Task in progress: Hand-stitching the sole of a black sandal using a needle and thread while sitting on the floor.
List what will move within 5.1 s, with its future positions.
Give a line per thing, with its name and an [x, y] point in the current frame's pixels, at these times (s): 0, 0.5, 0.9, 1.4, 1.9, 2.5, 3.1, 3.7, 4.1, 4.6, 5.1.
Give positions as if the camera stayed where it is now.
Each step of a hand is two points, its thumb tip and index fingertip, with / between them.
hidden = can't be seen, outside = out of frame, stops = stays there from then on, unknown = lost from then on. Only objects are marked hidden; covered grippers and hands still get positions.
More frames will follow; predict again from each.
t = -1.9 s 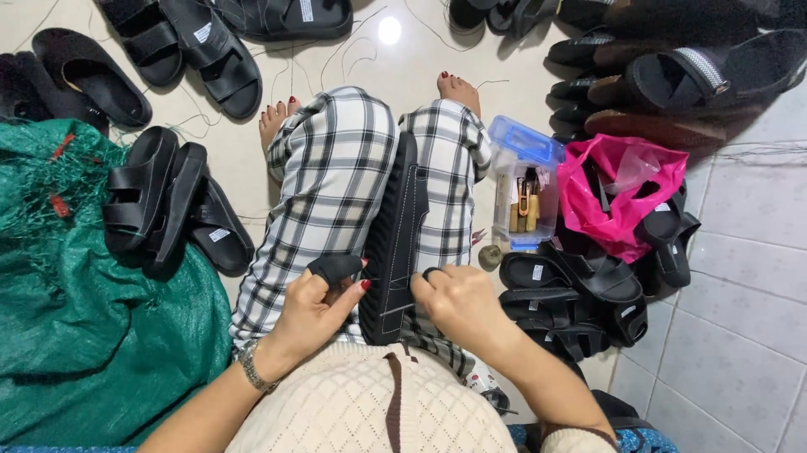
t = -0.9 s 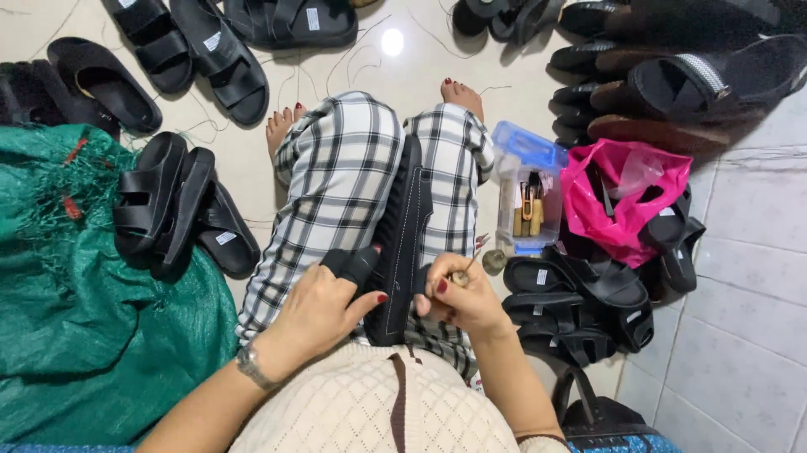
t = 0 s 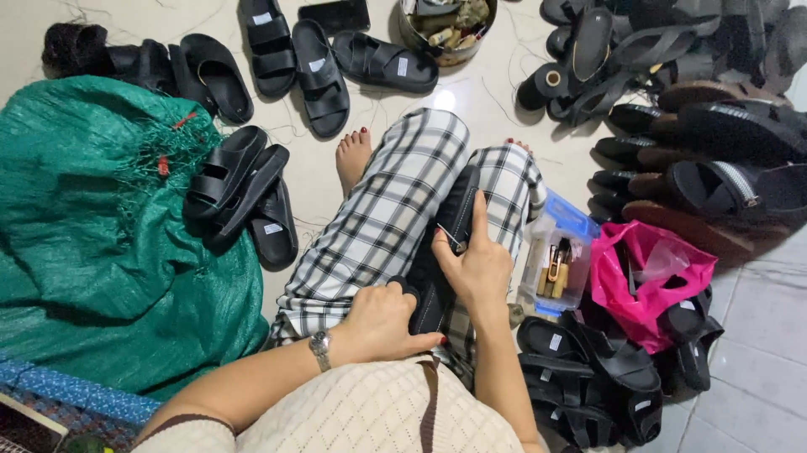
wooden-handled stitching awl: [454, 243] [485, 302] [551, 307] [460, 304] [471, 297] [451, 288] [441, 287] [502, 329] [503, 317] [467, 308] [466, 311]
stitching thread: [431, 271] [253, 231] [295, 253] [417, 278] [425, 276] [425, 276] [420, 277] [437, 289] [440, 286] [439, 292] [438, 294]
left hand: [436, 342]/[398, 318] [77, 160]/[60, 179] [110, 187]/[80, 186] [372, 263]/[355, 226] [407, 316]/[444, 236] [409, 316]/[444, 236] [409, 291]/[412, 281] [416, 316]/[417, 262] [425, 322]/[429, 256] [427, 327]/[435, 261] [425, 325]/[428, 255]
right hand: [438, 236]/[479, 192] [460, 315]/[472, 273] [539, 315]/[543, 285] [469, 324]/[450, 286] [478, 317]/[452, 279] [454, 300]/[444, 283] [452, 301]/[455, 296] [496, 346]/[492, 300] [473, 328]/[473, 328] [475, 318]/[471, 307] [457, 318]/[457, 305]

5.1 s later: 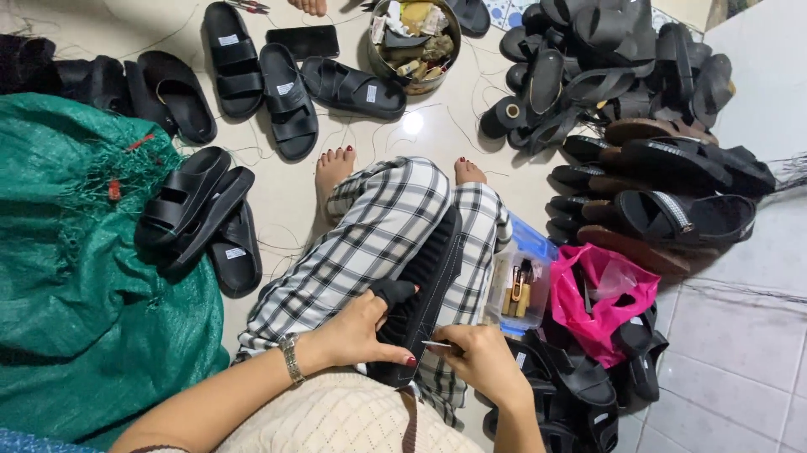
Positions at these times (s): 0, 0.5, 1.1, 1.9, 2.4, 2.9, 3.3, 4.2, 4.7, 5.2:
wooden-handled stitching awl: [446, 346] [680, 404] [479, 326] [449, 328] [458, 328] [437, 321] [429, 319] [470, 347] [439, 347] [572, 331]
stitching thread: [419, 330] [429, 328] [423, 331] [406, 316] [405, 317] [405, 317] [413, 310] [418, 315] [419, 323] [428, 314]
left hand: [407, 362]/[408, 290] [268, 254]/[248, 237] [399, 333]/[364, 344] [382, 316]/[396, 250] [397, 350]/[428, 262] [402, 348]/[427, 268] [382, 335]/[394, 328] [402, 347]/[387, 288] [405, 345]/[402, 297] [329, 276]/[315, 284]
right hand: [437, 353]/[438, 340] [656, 378]/[685, 362] [463, 319]/[452, 327] [454, 347]/[437, 313] [458, 343]/[437, 314] [448, 343]/[431, 311] [442, 335]/[438, 321] [444, 346]/[446, 322] [454, 352]/[455, 340] [557, 315]/[555, 315]

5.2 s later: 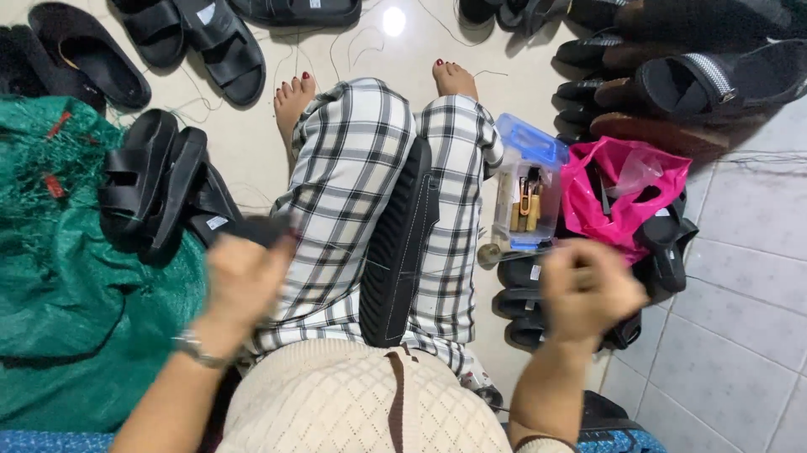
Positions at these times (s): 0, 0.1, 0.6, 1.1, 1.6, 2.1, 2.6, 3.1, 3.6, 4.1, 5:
wooden-handled stitching awl: [577, 264] [625, 259] [481, 285] [487, 247] [436, 277] [444, 275] [418, 273] [410, 273] [478, 317] [489, 296] [428, 290]
stitching thread: [410, 272] [425, 273] [401, 277] [410, 273] [381, 274] [381, 274] [381, 274] [387, 268] [398, 273] [405, 276] [412, 270]
left hand: [295, 249]/[280, 261] [243, 235]/[223, 244] [371, 323]/[380, 305] [348, 318]/[323, 335] [372, 299]/[373, 204] [383, 310]/[395, 216] [382, 311]/[400, 218] [374, 287]/[381, 280] [386, 303]/[372, 250] [406, 308]/[382, 229] [389, 280]/[382, 252]
right hand: [560, 247]/[556, 248] [615, 245]/[618, 237] [452, 292]/[446, 300] [461, 238]/[467, 229] [442, 285]/[414, 266] [445, 286]/[412, 265] [421, 281]/[401, 265] [425, 286]/[421, 277] [483, 329]/[458, 280] [448, 319]/[453, 311] [449, 264]/[438, 255]

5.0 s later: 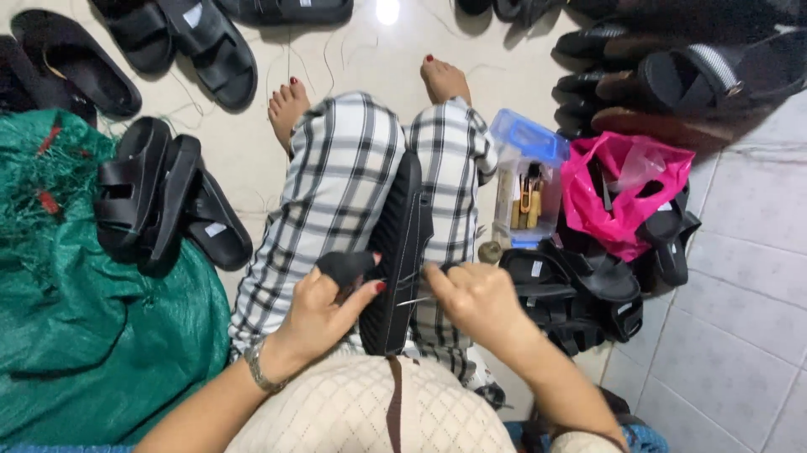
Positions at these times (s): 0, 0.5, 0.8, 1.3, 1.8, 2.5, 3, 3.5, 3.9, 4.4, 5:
black sandal with white stitching: [395, 254] [395, 254] [395, 254] [395, 254] [395, 254] [390, 261] [394, 261] [392, 270] [389, 263] [380, 267] [388, 268]
wooden-handled stitching awl: [422, 299] [466, 273] [469, 292] [488, 243] [433, 283] [436, 281] [414, 284] [414, 290] [408, 277] [468, 323] [427, 294]
stitching thread: [406, 279] [394, 276] [398, 280] [409, 273] [376, 280] [376, 280] [376, 280] [370, 287] [382, 274] [382, 282] [399, 278]
left hand: [382, 290]/[374, 262] [326, 268]/[304, 267] [371, 324]/[358, 334] [345, 327]/[322, 345] [367, 309]/[365, 209] [379, 314]/[391, 219] [381, 308]/[393, 214] [352, 302]/[364, 283] [395, 309]/[378, 287] [367, 311]/[334, 252] [384, 308]/[367, 256]
right hand: [443, 273]/[431, 263] [469, 276]/[461, 240] [440, 295]/[438, 304] [459, 231]/[465, 225] [435, 292]/[407, 273] [440, 294]/[404, 274] [427, 290]/[397, 268] [428, 291]/[383, 254] [421, 283]/[399, 262] [434, 328]/[435, 281] [443, 291]/[428, 278]

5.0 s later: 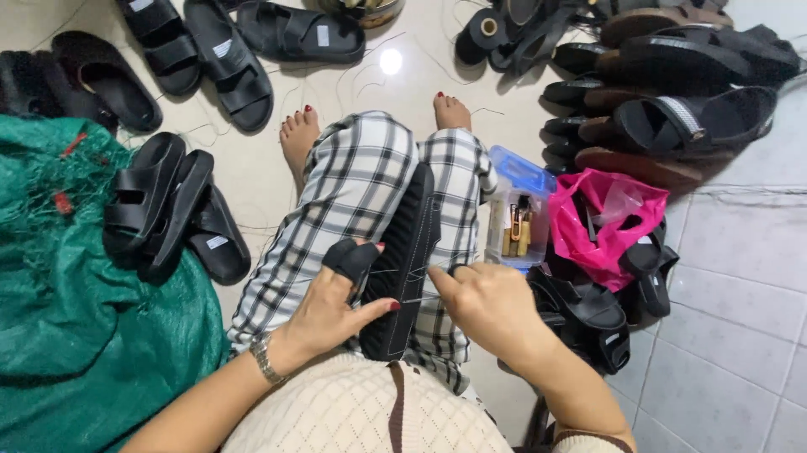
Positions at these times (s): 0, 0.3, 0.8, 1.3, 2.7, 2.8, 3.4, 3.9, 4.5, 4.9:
black sandal with white stitching: [400, 262] [402, 260] [402, 260] [402, 260] [402, 260] [402, 260] [380, 251] [390, 246] [412, 247] [405, 253]
wooden-handled stitching awl: [435, 288] [495, 277] [469, 274] [490, 272] [443, 240] [471, 255] [488, 232] [468, 271] [473, 273] [449, 266]
stitching thread: [409, 273] [404, 265] [414, 267] [414, 269] [344, 282] [334, 262] [403, 266] stops
left hand: [392, 303]/[380, 251] [341, 273]/[340, 266] [389, 293]/[355, 294] [383, 277]/[357, 278] [267, 311]/[271, 288] [204, 246]/[209, 212] [369, 324]/[328, 270] [392, 305]/[360, 252] [378, 308]/[391, 196] [384, 309]/[406, 205]
right hand: [450, 286]/[437, 273] [490, 256]/[488, 255] [441, 270]/[445, 245] [470, 266]/[459, 277] [429, 250]/[425, 220] [469, 252]/[467, 242] [480, 234]/[479, 235] [469, 275]/[469, 272] [478, 284]/[461, 250] [450, 282]/[423, 252]

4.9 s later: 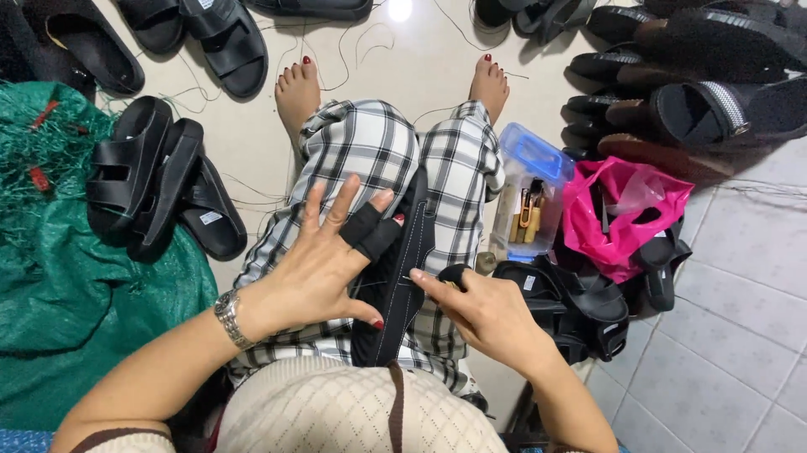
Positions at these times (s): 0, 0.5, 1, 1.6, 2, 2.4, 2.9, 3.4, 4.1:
black sandal with white stitching: [396, 269] [393, 268] [389, 274] [387, 284] [392, 274] stops
wooden-handled stitching awl: [444, 286] [442, 285] [416, 283] [410, 286] [418, 289] [473, 322] [452, 317] [441, 303] [467, 301]
stitching thread: [393, 284] [393, 284] [393, 284] [382, 284] [390, 284] [403, 288] [412, 289] [407, 277] [412, 281]
left hand: [372, 324]/[398, 218] [373, 325]/[399, 221] [375, 323]/[400, 225] [349, 312]/[367, 304] [388, 313]/[382, 294] [377, 326]/[353, 269] [399, 320]/[392, 262] [364, 270]/[359, 238] [352, 287]/[340, 279]
right hand: [443, 302]/[416, 271] [451, 306]/[413, 269] [434, 305]/[408, 271] [423, 295]/[425, 292] [428, 297]/[410, 278] [434, 330]/[441, 289] [460, 309]/[447, 295] [449, 286]/[442, 282] [445, 302]/[450, 264]

